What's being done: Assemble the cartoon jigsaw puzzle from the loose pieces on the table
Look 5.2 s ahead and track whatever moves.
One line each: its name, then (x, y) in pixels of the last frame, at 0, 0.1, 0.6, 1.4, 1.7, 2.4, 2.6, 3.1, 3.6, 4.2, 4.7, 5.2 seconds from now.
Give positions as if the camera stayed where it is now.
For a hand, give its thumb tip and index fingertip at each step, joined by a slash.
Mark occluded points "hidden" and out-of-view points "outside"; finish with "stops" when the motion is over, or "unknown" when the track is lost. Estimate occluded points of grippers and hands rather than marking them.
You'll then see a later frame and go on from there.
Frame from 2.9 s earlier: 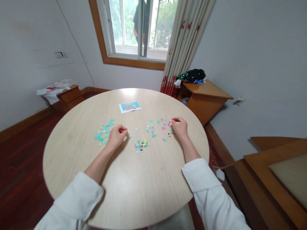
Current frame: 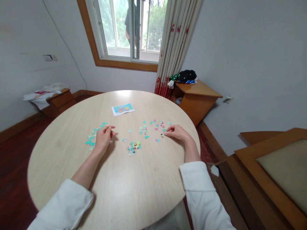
pink puzzle piece: hidden hidden hidden (162, 122) (158, 122) (137, 133) (130, 140) (127, 141) (127, 143) (127, 142) (129, 144) (129, 144)
left hand: (111, 128)/(115, 129) (111, 128)/(115, 129) (112, 129)/(115, 130) (112, 129)/(115, 130) (112, 129)/(116, 130) (119, 131)/(120, 131) (119, 131)/(120, 131) (119, 131)/(120, 131) (129, 142)/(121, 141) (131, 145)/(123, 144) (128, 141)/(121, 142) (129, 144)/(122, 144)
right hand: (165, 134)/(167, 134) (165, 135)/(166, 134) (164, 135)/(168, 134) (163, 122)/(164, 121) (158, 123)/(159, 121) (137, 133)/(136, 133) (131, 140)/(128, 142) (129, 141)/(126, 144) (129, 142)/(126, 145) (129, 143)/(127, 142) (138, 132)/(137, 132) (149, 124)/(148, 124)

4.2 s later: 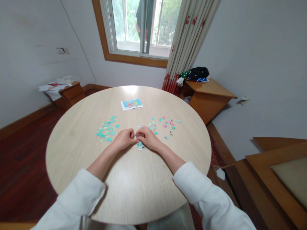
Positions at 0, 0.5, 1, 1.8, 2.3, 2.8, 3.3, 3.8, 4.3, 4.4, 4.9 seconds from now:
teal puzzle piece: (178, 121) (178, 121) (178, 121) (178, 121) (178, 121) (178, 121) (180, 121) (179, 122) (161, 121) (157, 122) (153, 124)
left hand: (140, 140)/(132, 138) (137, 136)/(130, 136) (138, 139)/(131, 138) (131, 131)/(129, 132) (129, 131)/(127, 132) (129, 131)/(127, 132) (129, 132)/(127, 132) (129, 132)/(127, 133) (132, 133)/(133, 133) stops
right hand: (138, 138)/(136, 137) (147, 128)/(146, 128) (158, 121)/(158, 121) (174, 119)/(172, 118) (176, 119)/(176, 119) (183, 122)/(180, 120) (178, 122)/(177, 121) (178, 122)/(179, 121) (161, 122)/(160, 121) (157, 123)/(156, 122) (153, 125)/(152, 123)

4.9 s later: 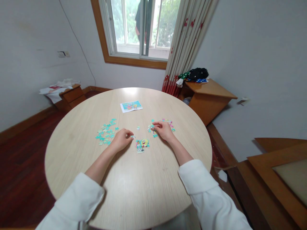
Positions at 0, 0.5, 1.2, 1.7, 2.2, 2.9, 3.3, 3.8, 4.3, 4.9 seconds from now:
teal puzzle piece: (153, 127) (150, 127) (145, 131) stops
right hand: (152, 127)/(152, 125) (150, 129)/(151, 126) (145, 131)/(146, 130) (144, 131)/(145, 131) stops

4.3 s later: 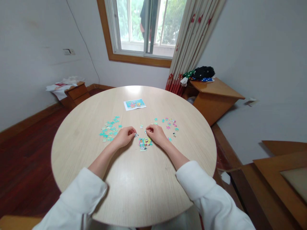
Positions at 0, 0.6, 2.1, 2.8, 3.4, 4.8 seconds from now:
left hand: (135, 134)/(136, 135) (135, 134)/(136, 135) (138, 135)/(134, 135) (139, 136)/(137, 136) stops
right hand: (148, 131)/(145, 132) (148, 131)/(146, 130) (141, 134)/(139, 134) (140, 136)/(139, 137) (141, 137)/(140, 137) (169, 124)/(165, 122)

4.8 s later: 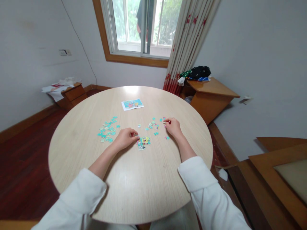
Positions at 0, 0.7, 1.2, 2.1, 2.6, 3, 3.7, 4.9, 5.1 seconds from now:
white and mint puzzle piece: (139, 125) (139, 125) (139, 125) (139, 125) (139, 125) (139, 127) (139, 128) (137, 132) (137, 133)
left hand: (139, 137)/(138, 137) (133, 129)/(133, 131) (128, 124)/(130, 129) (130, 126)/(129, 129) (136, 134)/(133, 135) (138, 137)/(135, 138) stops
right hand: (167, 123)/(163, 122) (176, 123)/(170, 121) (174, 122)/(169, 120) (147, 123)/(144, 122) (139, 128)/(139, 127) (137, 129)/(139, 127) (139, 130)/(139, 127) (137, 131)/(136, 130) (136, 132)/(136, 132)

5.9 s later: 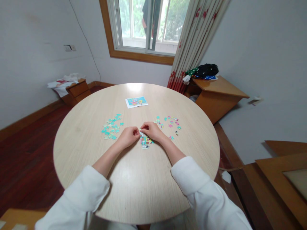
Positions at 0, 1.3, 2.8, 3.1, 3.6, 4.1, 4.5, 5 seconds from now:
light turquoise puzzle piece: hidden (152, 127) (151, 127) (151, 126) (143, 130) stops
right hand: (140, 131)/(140, 131) (161, 120)/(161, 121) (150, 128)/(152, 126) (150, 129)/(151, 126) (143, 129)/(142, 129) stops

